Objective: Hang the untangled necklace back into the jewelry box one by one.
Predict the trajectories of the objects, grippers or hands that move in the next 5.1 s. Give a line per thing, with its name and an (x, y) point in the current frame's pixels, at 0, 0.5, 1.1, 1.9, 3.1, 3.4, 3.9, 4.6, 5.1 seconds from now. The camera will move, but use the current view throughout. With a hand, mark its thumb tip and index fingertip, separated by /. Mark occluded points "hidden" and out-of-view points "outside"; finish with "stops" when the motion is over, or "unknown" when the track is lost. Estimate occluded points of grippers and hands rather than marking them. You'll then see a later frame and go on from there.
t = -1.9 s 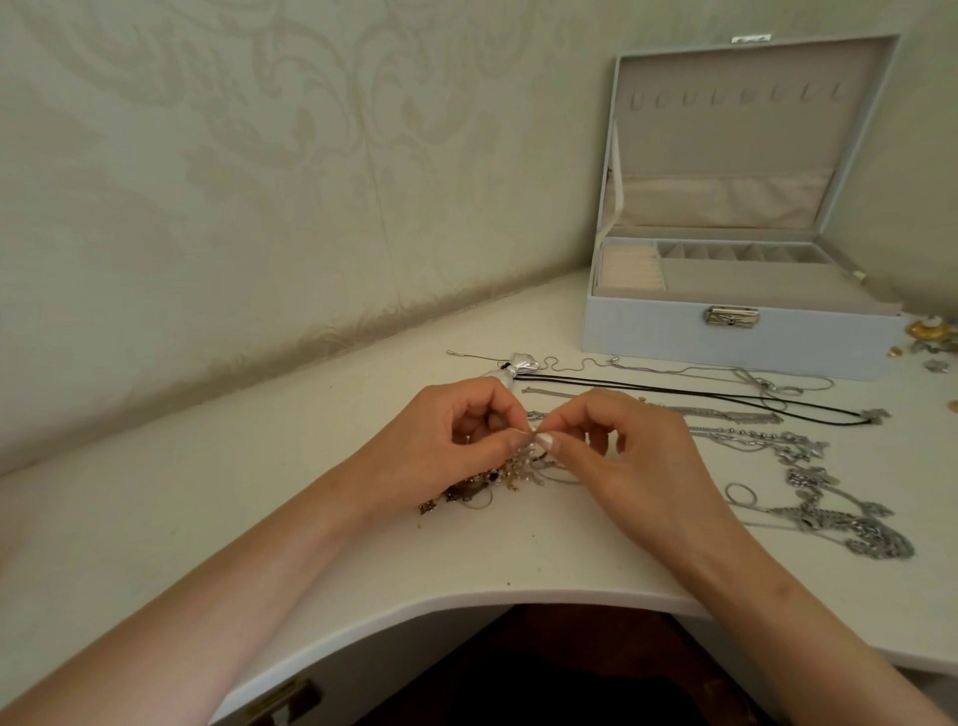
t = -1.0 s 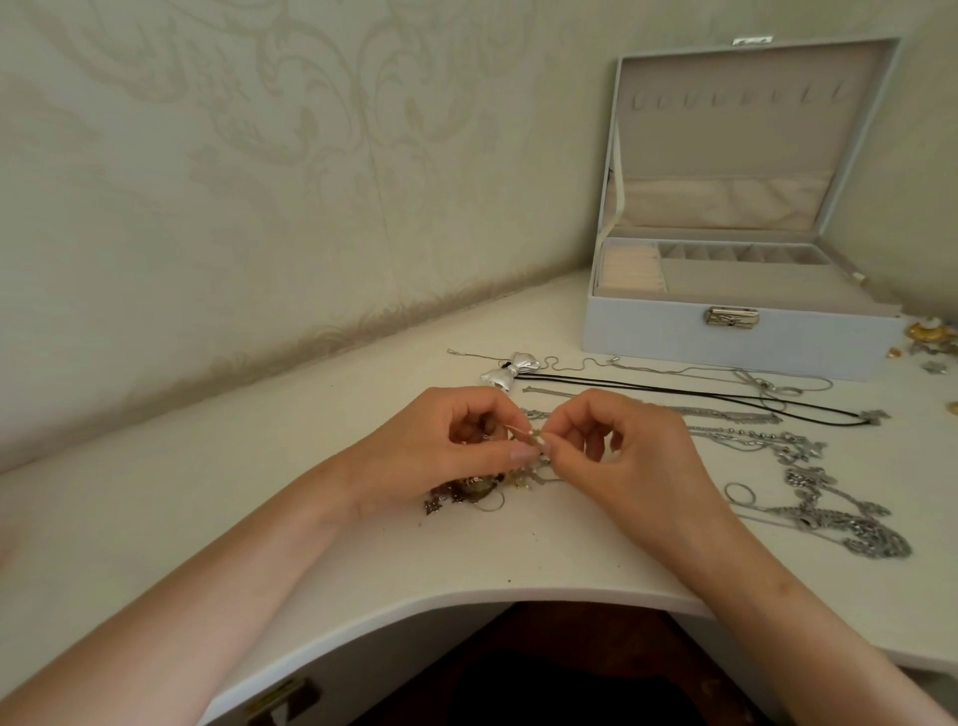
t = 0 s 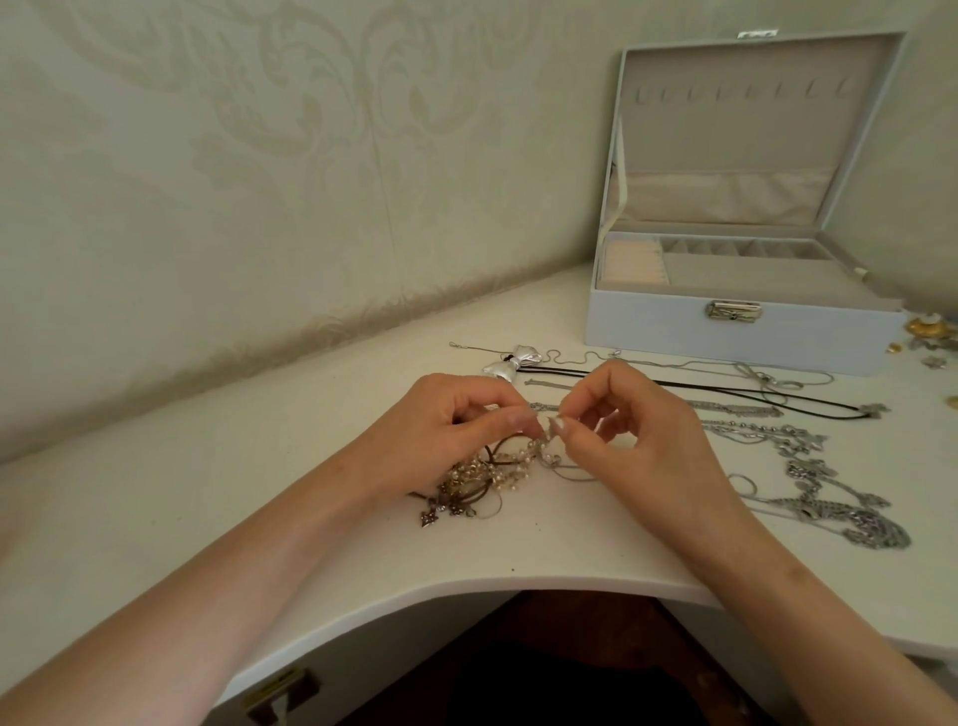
tangled bunch of necklaces with dark cord and beads: (482, 476) (483, 476) (480, 476) (474, 475) (412, 460) (416, 461) (392, 470) (364, 469) (364, 469)
thin silver necklace with cross pendant: (434, 507) (432, 506) (435, 507) (437, 506) (424, 493) (427, 494) (384, 484) (366, 503) (366, 503)
left hand: (532, 409)/(547, 430) (516, 397)/(530, 420) (516, 386)/(528, 407) (527, 448)/(486, 453) (426, 437)/(389, 435) (469, 420)/(451, 396) (443, 481)/(437, 464) (634, 481)/(627, 460) (615, 430)/(604, 430)
right hand: (552, 425)/(567, 425) (569, 424)/(580, 423) (515, 476)/(520, 448) (608, 471)/(592, 462) (776, 416)/(747, 404) (635, 458)/(606, 445) (599, 459)/(601, 464) (650, 472)/(650, 478) (649, 483)/(643, 455)

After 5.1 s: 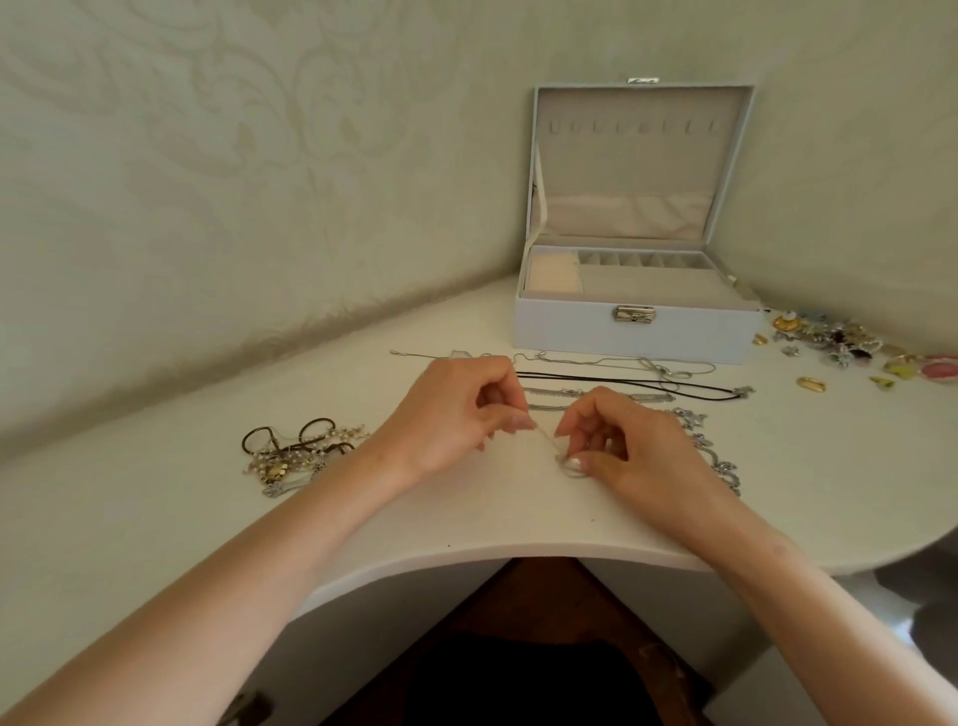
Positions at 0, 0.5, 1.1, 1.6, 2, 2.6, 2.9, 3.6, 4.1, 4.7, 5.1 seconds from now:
thick silver chain necklace: (728, 479) (728, 479) (647, 475) (687, 414) (683, 395) (683, 418) (676, 408) (673, 401) (651, 415) (641, 472) (641, 472)
left hand: (535, 420)/(524, 420) (576, 458)/(546, 425) (637, 491)/(630, 460) (613, 380)/(606, 374) (665, 411)/(655, 395) (632, 349)/(621, 374) (625, 323)/(616, 361) (544, 358)/(544, 342) (481, 392)/(480, 390) (446, 382)/(439, 373) (316, 489)/(287, 434)
right hand: (566, 464)/(557, 439) (565, 442)/(557, 423) (658, 466)/(662, 458) (682, 378)/(693, 377) (669, 352)/(679, 356) (630, 404)/(632, 412) (634, 373)/(626, 387) (722, 342)/(739, 383) (769, 433)/(764, 413) (710, 431)/(695, 411) (470, 429)/(456, 431)

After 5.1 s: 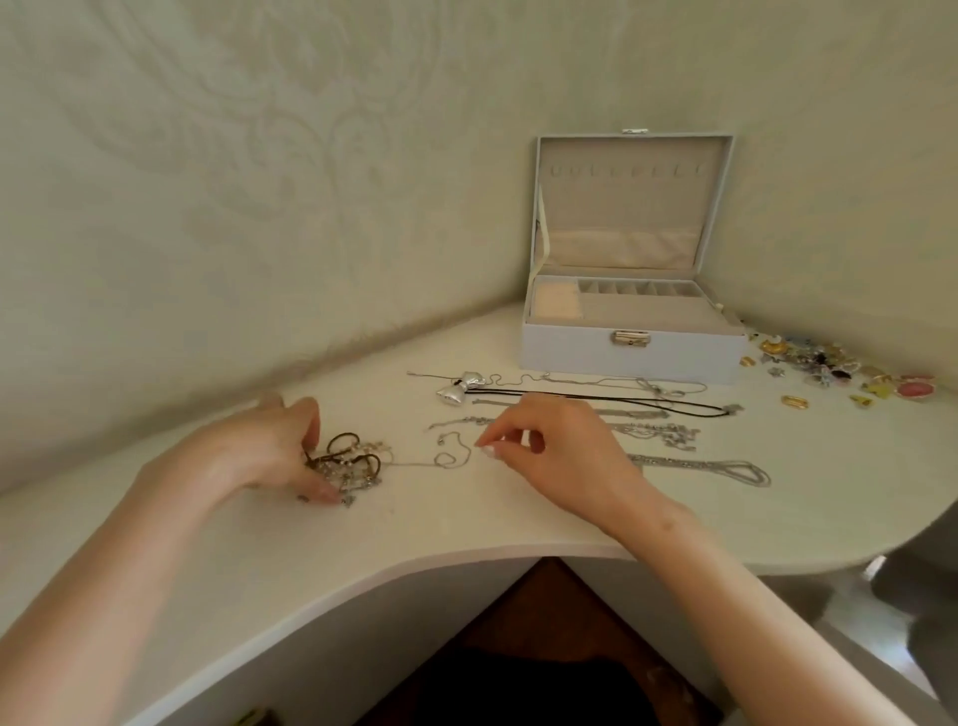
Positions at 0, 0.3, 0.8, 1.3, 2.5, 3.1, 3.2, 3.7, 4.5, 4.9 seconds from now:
tangled bunch of necklaces with dark cord and beads: (347, 466) (346, 468) (322, 423) (318, 428) (322, 421) (324, 424) (322, 430) (346, 442) (345, 446) (354, 468)
thin silver necklace with cross pendant: (344, 494) (342, 492) (336, 497) (356, 512) (541, 419) (655, 409) (646, 407) (581, 456) (590, 491) (580, 492)
left hand: (343, 497)/(316, 447) (369, 486)/(337, 470) (332, 409)/(325, 402) (325, 402)/(307, 395) (293, 355)/(310, 394) (288, 360)/(312, 403) (288, 369)/(311, 409) (334, 414)/(330, 408) (375, 405)/(372, 416) (384, 431)/(378, 446)
right hand: (483, 441)/(471, 443) (388, 477)/(377, 457) (349, 518)/(365, 489) (384, 537)/(406, 528) (540, 419)/(562, 446) (680, 363)/(664, 391) (666, 363)/(658, 388) (550, 474)/(561, 469) (417, 434)/(421, 439) (451, 386)/(452, 396)

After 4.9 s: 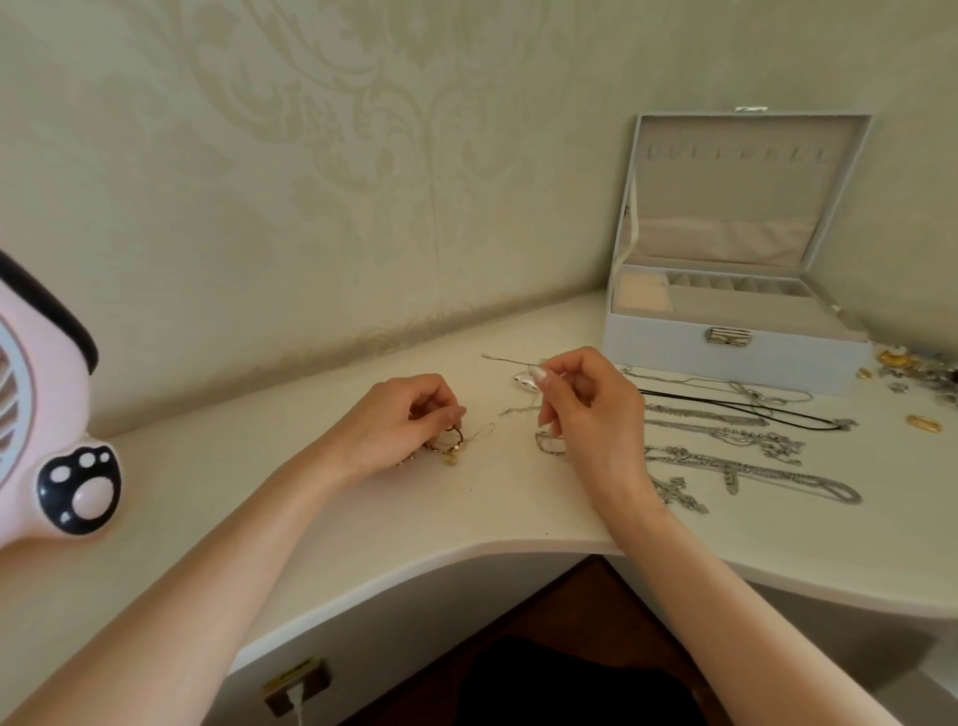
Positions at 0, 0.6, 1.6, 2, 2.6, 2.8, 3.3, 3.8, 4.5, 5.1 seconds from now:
thin silver necklace with cross pendant: (677, 494) (668, 493) (687, 424) (696, 413) (697, 410) (706, 398) (692, 391) (663, 377) (652, 391) (656, 376)
left hand: (463, 410)/(457, 425) (494, 439)/(490, 446) (691, 450)/(683, 430) (687, 441)/(680, 435) (692, 454)/(682, 451) (680, 417)/(664, 431) (687, 452)/(687, 461) (687, 423)/(643, 382) (644, 356)/(629, 389) (641, 341)/(635, 381)
right hand: (538, 370)/(538, 381) (612, 432)/(609, 428) (689, 436)/(673, 393) (693, 405)/(685, 407) (699, 391)/(709, 405) (718, 382)/(736, 404) (718, 381)/(733, 397) (677, 408)/(675, 419) (675, 419)/(667, 421) (686, 385)/(691, 399)

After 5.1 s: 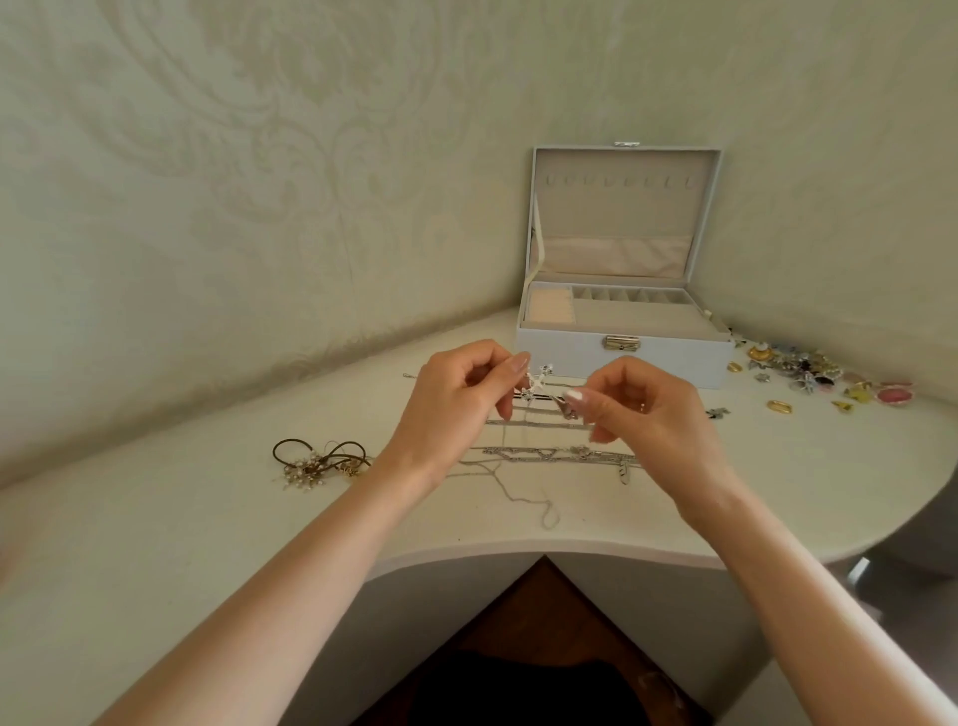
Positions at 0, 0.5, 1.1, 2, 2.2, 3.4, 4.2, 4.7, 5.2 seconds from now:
thin silver necklace with cross pendant: (542, 385) (601, 388) (753, 445) (664, 427) (643, 406) (611, 387) (651, 382) (731, 415) (740, 453)
left hand: (528, 354)/(526, 391) (480, 339)/(460, 386) (409, 344)/(379, 381) (516, 388)/(514, 412) (548, 427)/(532, 433) (573, 423)/(570, 419) (512, 353)/(510, 375) (455, 382)/(450, 389) (454, 417)/(446, 421)
right hand: (564, 391)/(575, 402) (602, 386)/(607, 405) (756, 445)/(756, 458) (675, 428)/(674, 439) (650, 410)/(654, 414) (606, 370)/(617, 382) (651, 360)/(660, 380) (731, 398)/(740, 417) (736, 435)/(743, 455)

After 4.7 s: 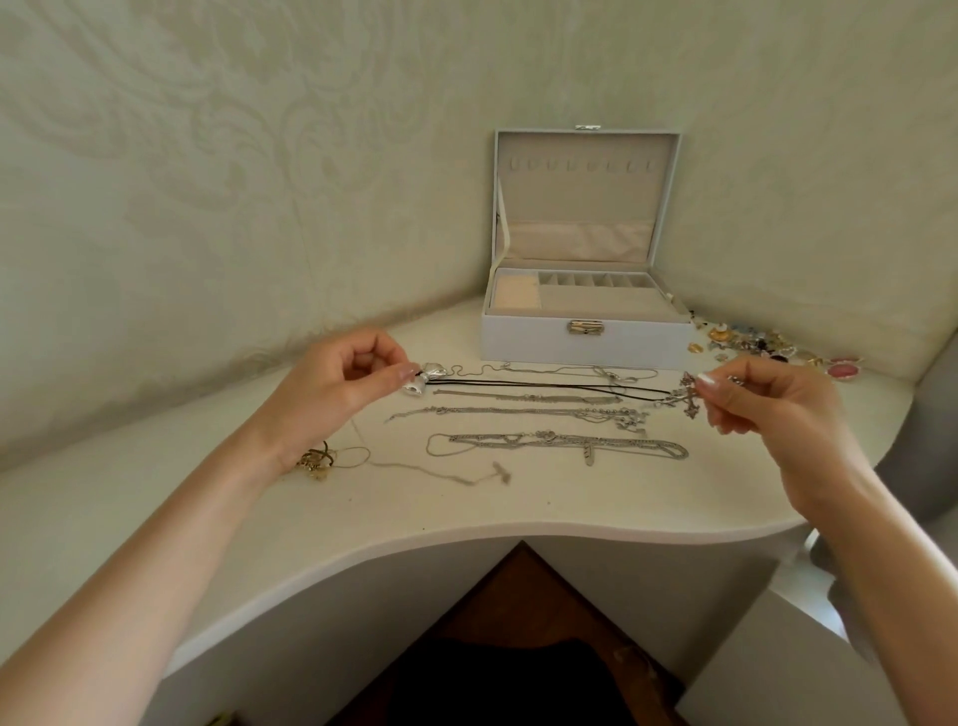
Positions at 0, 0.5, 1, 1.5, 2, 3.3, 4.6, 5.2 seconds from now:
thin silver necklace with cross pendant: (687, 394) (697, 431) (640, 410) (601, 382) (604, 387) (641, 387) (672, 456) (645, 451)
left hand: (416, 370)/(410, 378) (417, 406)/(408, 410) (495, 442)/(503, 437) (540, 413)/(559, 430) (541, 413)/(539, 428) (566, 397)/(561, 416) (519, 367)/(513, 370) (542, 374)/(536, 374)
right hand: (688, 377)/(698, 396) (694, 414)/(701, 433) (641, 400)/(643, 409) (609, 368)/(610, 378) (607, 374)/(609, 385) (648, 383)/(650, 388) (642, 410)/(640, 392) (542, 396)/(546, 387)

